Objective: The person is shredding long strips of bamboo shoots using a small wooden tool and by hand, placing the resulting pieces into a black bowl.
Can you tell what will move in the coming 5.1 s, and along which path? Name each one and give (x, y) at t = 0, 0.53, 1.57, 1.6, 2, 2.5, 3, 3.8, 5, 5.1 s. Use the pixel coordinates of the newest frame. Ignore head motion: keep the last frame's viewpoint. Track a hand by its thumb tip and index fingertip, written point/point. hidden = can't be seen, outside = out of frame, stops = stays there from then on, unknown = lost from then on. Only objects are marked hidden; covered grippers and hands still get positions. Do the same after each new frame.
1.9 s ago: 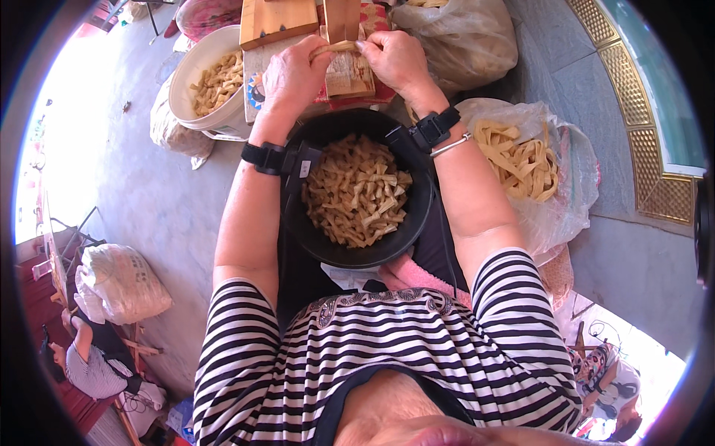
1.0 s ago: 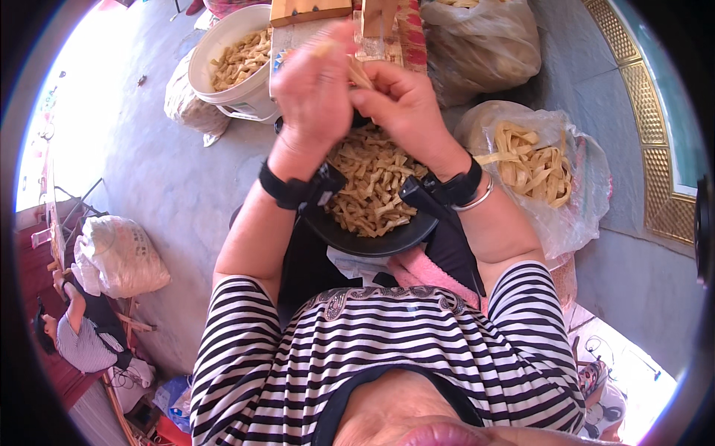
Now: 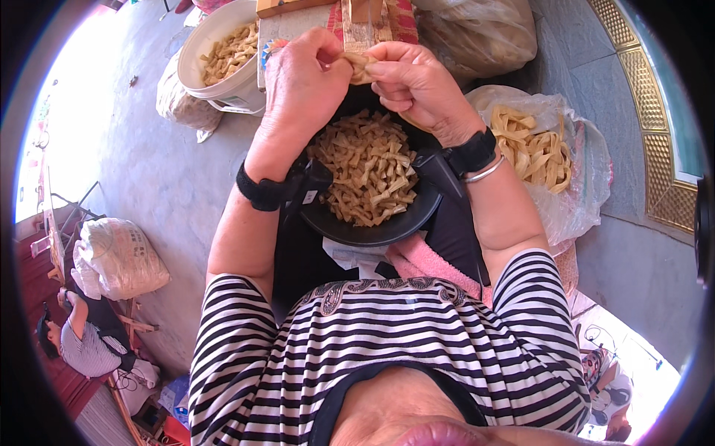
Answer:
long pale yellow strip: (357, 67) (360, 55) (377, 66) (377, 61) (367, 38) (351, 50) (338, 75) (379, 83) (378, 58) (377, 59)
left hand: (337, 57)/(337, 58) (339, 55)/(329, 78) (358, 76)/(350, 75) (359, 72)/(352, 70) (355, 45)/(342, 44) (347, 32)/(372, 43) (322, 32)/(330, 18) (360, 70)/(363, 70) (336, 50)/(318, 89) (337, 55)/(326, 85)
right hand: (374, 68)/(368, 65) (386, 56)/(372, 57) (393, 61)/(395, 69) (393, 57)/(395, 65) (383, 38)/(387, 41) (363, 49)/(358, 71) (355, 70)/(336, 83) (377, 68)/(378, 88) (411, 54)/(405, 59) (406, 56)/(401, 62)

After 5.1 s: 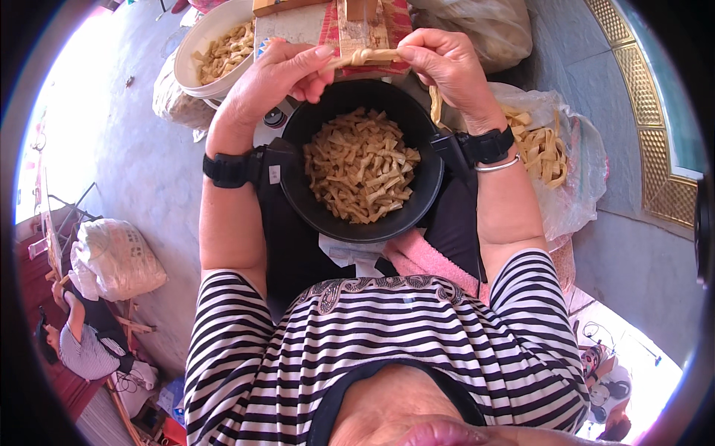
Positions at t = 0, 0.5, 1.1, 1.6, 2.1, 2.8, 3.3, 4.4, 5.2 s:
long pale yellow strip: (373, 56) (369, 35) (364, 44) (305, 72) (371, 45) (364, 73) (363, 58) (377, 79) (364, 30)
left hand: (333, 51)/(323, 81) (351, 40)/(345, 35) (373, 57)/(362, 70) (210, 23)/(246, 17) (351, 65)/(361, 46) (347, 58)/(344, 60) (358, 63)/(352, 58) (356, 76)/(352, 61) (353, 36)/(343, 34)
right hand: (401, 52)/(396, 59) (386, 35)/(387, 40) (373, 34)/(367, 53) (334, 77)/(325, 95) (369, 45)/(364, 70) (377, 59)/(369, 64) (379, 58)/(369, 60) (382, 75)/(383, 84) (376, 28)/(384, 34)

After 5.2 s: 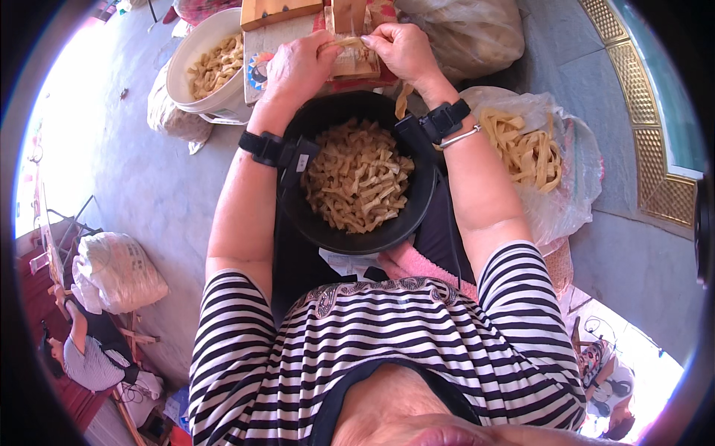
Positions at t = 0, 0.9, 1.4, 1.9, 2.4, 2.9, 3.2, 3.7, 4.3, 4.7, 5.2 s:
long pale yellow strip: (352, 42) (305, 92) (364, 57) (358, 88) (356, 73) (365, 73) (361, 91) (358, 42) (354, 60) (305, 87) (352, 55)
left hand: (340, 50)/(331, 47) (227, 39)/(254, 44) (348, 72)/(355, 56) (336, 79)/(339, 83) (343, 77)/(333, 74) (318, 69)/(294, 105) (354, 95)/(350, 89) (334, 46)/(329, 41) (363, 74)/(352, 84) (225, 40)/(249, 46) (343, 65)/(359, 51)
right hand: (364, 40)/(372, 46) (324, 89)/(315, 111) (350, 72)/(344, 75) (354, 87)/(352, 88) (365, 69)/(357, 63) (395, 65)/(389, 69) (373, 85)/(375, 91) (377, 39)/(378, 45) (363, 45)/(358, 60) (327, 85)/(325, 108) (349, 69)/(348, 85)

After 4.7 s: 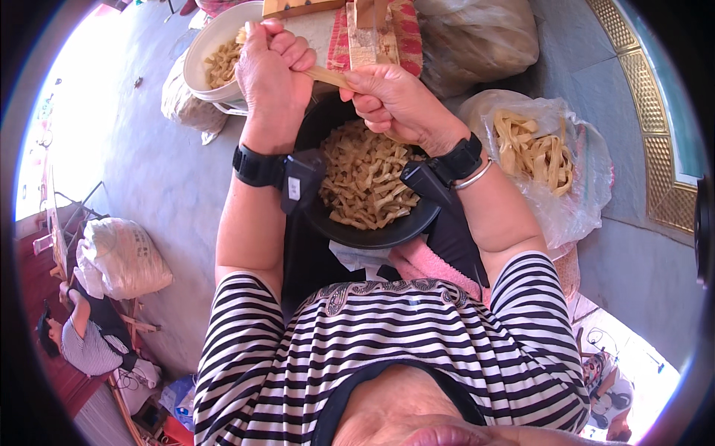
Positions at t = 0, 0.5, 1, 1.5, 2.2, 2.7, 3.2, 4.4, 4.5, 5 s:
long pale yellow strip: (328, 76) (376, 49) (375, 76) (375, 65) (392, 79) (378, 40) (372, 59) (385, 87) (378, 81) (377, 68)
left hand: (251, 26)/(275, 33) (367, 57)/(383, 45) (356, 62)/(362, 64) (374, 73)/(364, 80) (379, 81)/(372, 90) (361, 44)/(354, 41) (382, 60)/(383, 64) (366, 77)/(369, 75) (362, 75)/(364, 73) (372, 68)/(364, 67)
right hand: (350, 75)/(347, 98) (372, 61)/(370, 77) (375, 73)/(380, 78) (385, 62)/(378, 63) (400, 71)/(397, 78) (393, 36)/(391, 42) (376, 53)/(371, 70) (382, 74)/(399, 91) (383, 77)/(399, 91) (391, 62)/(383, 68)

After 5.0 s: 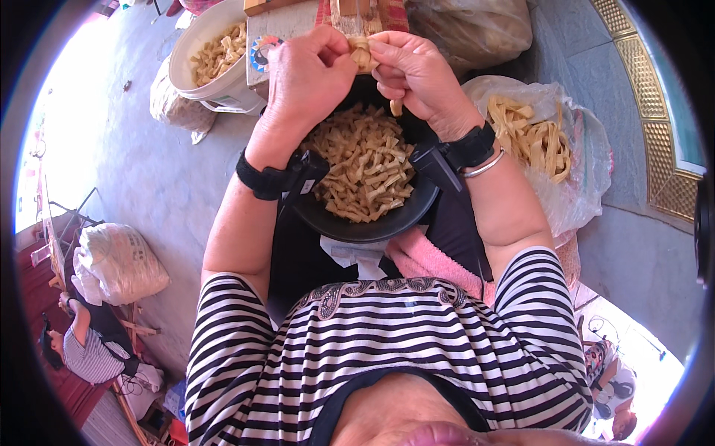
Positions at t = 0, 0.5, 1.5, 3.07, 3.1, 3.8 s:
long pale yellow strip: (360, 54) (358, 47) hidden (375, 53) (374, 56) (366, 79)
left hand: (355, 53)/(346, 54) (296, 49)/(274, 75) (376, 71)/(368, 99) (356, 65)/(363, 46) (353, 66)/(359, 48) (348, 66)/(355, 66)
right hand: (374, 46)/(366, 52) (411, 40)/(401, 46) (424, 36)/(386, 24) (376, 51)/(368, 69) (378, 51)/(371, 71) (376, 74)/(370, 75)

